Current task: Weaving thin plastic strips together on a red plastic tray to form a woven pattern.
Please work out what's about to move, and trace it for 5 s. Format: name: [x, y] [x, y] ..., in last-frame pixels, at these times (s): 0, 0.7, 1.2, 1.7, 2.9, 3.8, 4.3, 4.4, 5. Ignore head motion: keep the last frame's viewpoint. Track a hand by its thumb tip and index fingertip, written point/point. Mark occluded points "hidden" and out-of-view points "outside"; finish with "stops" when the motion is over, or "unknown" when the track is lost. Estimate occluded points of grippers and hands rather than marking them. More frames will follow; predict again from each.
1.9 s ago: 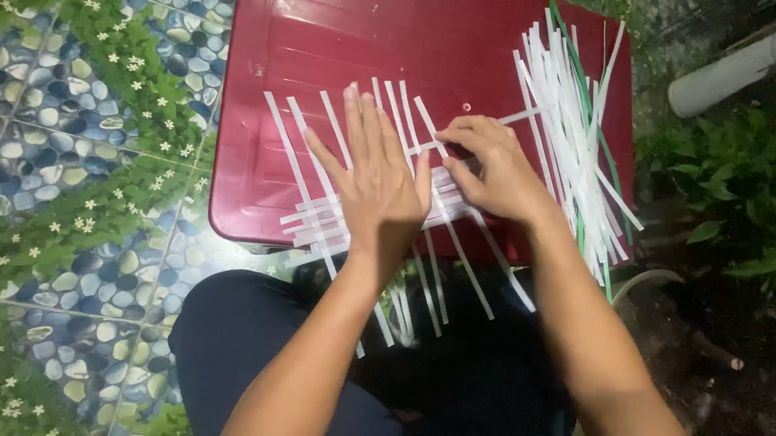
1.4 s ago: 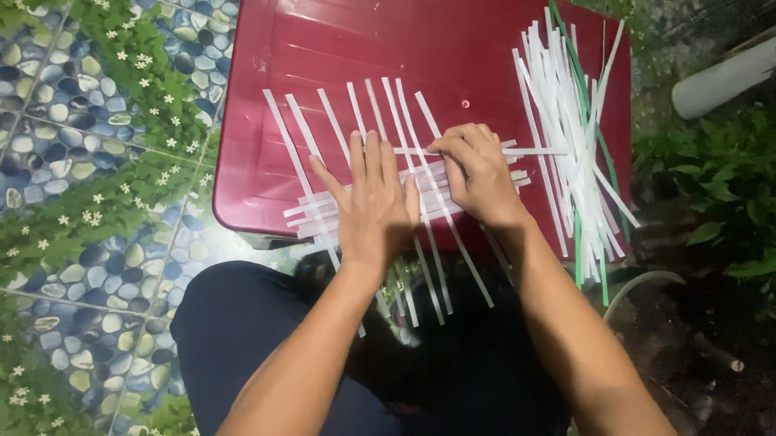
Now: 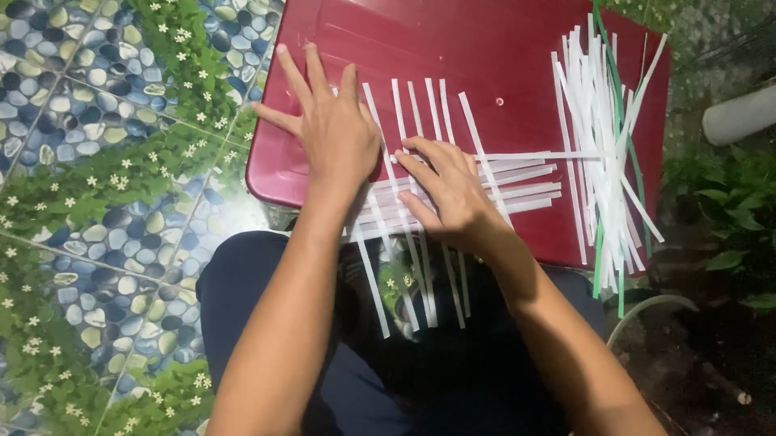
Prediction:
white plastic strip: [497, 157] [495, 155] [491, 150] [486, 142] [478, 139] [481, 141] [480, 142] [479, 143] [470, 144]
left hand: [345, 115]/[357, 74] [361, 57]/[390, 74] [374, 52]/[405, 57] [353, 60]/[345, 36] [318, 135]/[345, 89] [366, 150]/[363, 101] stops
right hand: [404, 196]/[400, 157] [401, 195]/[403, 155] [406, 190]/[394, 158] [399, 187]/[403, 149] [401, 185]/[399, 155] [419, 170]/[403, 150] [416, 158]/[418, 155] [414, 156]/[417, 154] [407, 158]/[404, 160]

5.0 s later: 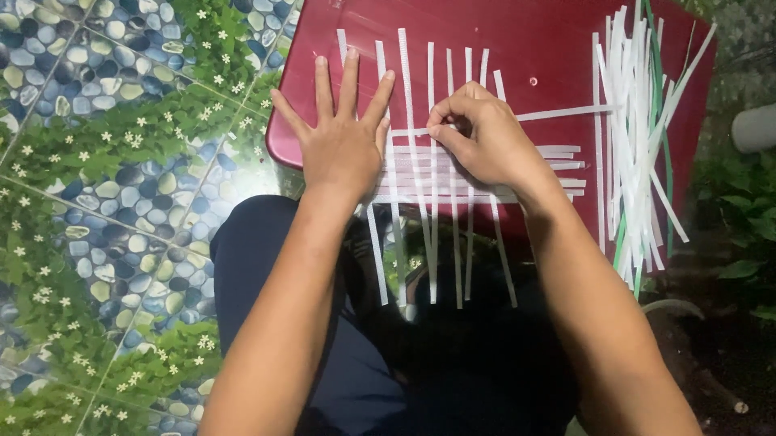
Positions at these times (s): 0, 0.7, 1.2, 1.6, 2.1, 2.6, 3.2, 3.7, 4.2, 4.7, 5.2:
left hand: [390, 120]/[392, 69] [390, 116]/[390, 68] [365, 99]/[369, 34] [306, 30]/[304, 19] [334, 44]/[336, 28] [291, 54]/[279, 44] [321, 56]/[268, 27] [310, 58]/[273, 33] stops
right hand: [433, 129]/[430, 131] [430, 128]/[430, 133] [419, 133]/[420, 126] [427, 137]/[423, 123] [418, 133]/[413, 127] [351, 212]/[352, 106] [350, 200]/[346, 93] [353, 201]/[349, 96] [347, 209]/[348, 103] [374, 215]/[351, 164] [378, 221]/[350, 178]

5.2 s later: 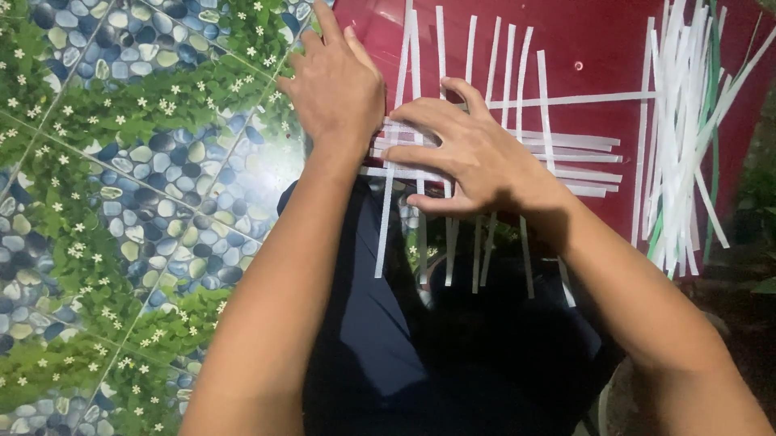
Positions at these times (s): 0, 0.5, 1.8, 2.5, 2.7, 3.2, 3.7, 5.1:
woven mat of white plastic strips: [485, 154] [483, 142] [469, 155] stops
white plastic strip: [542, 102] [538, 80] [534, 83] [527, 85] [526, 85] [524, 86] [526, 83] [519, 94]
left hand: [347, 32]/[316, 4] [347, 32]/[314, 5] [348, 35]/[324, 15] [348, 36]/[326, 23] [347, 35]/[327, 23] [348, 37]/[329, 29] stops
right hand: [407, 200]/[382, 155] [406, 189]/[398, 144] [441, 117]/[445, 107] [432, 103]/[432, 95] [425, 100]/[426, 96] [419, 96]/[423, 99] [411, 97]/[416, 11] [410, 98]/[424, 58]

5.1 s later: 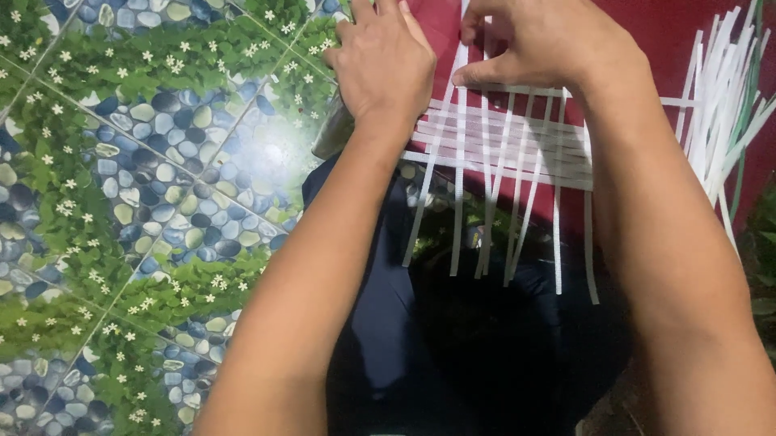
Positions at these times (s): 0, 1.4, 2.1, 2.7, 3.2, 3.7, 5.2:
white plastic strip: [574, 93] [572, 115] [571, 123] [571, 123] [569, 121] [565, 119] [560, 114]
white plastic strip: [440, 130] [436, 132] [433, 135] [433, 135] [433, 135] [432, 136] [426, 108]
left hand: [400, 10]/[384, 1] [402, 10]/[384, 4] [398, 10]/[384, 5] [397, 12]/[384, 6] [397, 11]/[385, 11] [397, 13]/[386, 16] [397, 11]/[387, 17]
right hand: [460, 85]/[479, 44] [476, 86]/[491, 80] [477, 80]/[464, 31] [479, 90]/[512, 39] [473, 84]/[492, 17] [474, 79]/[488, 14] [470, 34]/[462, 30]

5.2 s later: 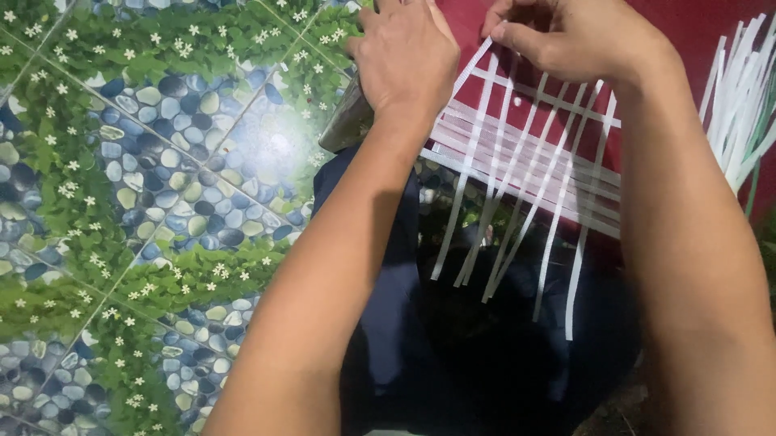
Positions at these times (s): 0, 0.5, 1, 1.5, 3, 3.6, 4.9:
woven mat of white plastic strips: [537, 166] [537, 166] [537, 166] [537, 166] [544, 172] [571, 145] [565, 144]
white plastic strip: [582, 111] [582, 111] [582, 111] [582, 111] [582, 111] [607, 91] [593, 108]
white plastic strip: [446, 103] [504, 116] [566, 130] [631, 145] [631, 177] [667, 146] [670, 151]
left hand: [422, 1]/[410, 8] [416, 6]/[410, 15] [420, 7]/[409, 18] [423, 4]/[413, 16] outside [549, 95]/[570, 29] [525, 105]/[528, 87]

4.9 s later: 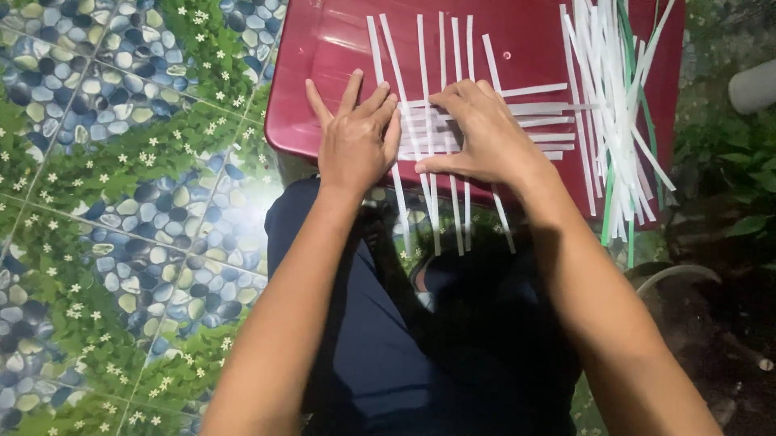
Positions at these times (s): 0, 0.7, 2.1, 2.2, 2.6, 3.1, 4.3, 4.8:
white plastic strip: [521, 110] [522, 115] [561, 117] [563, 115] [572, 116] [580, 123] hidden hidden
right hand: [421, 171]/[431, 101] [414, 173]/[432, 104] [465, 165]/[471, 114] [463, 164]/[470, 112] [467, 165]/[474, 107] [509, 168]/[517, 108] [484, 204]/[495, 186] [511, 181]/[532, 166]

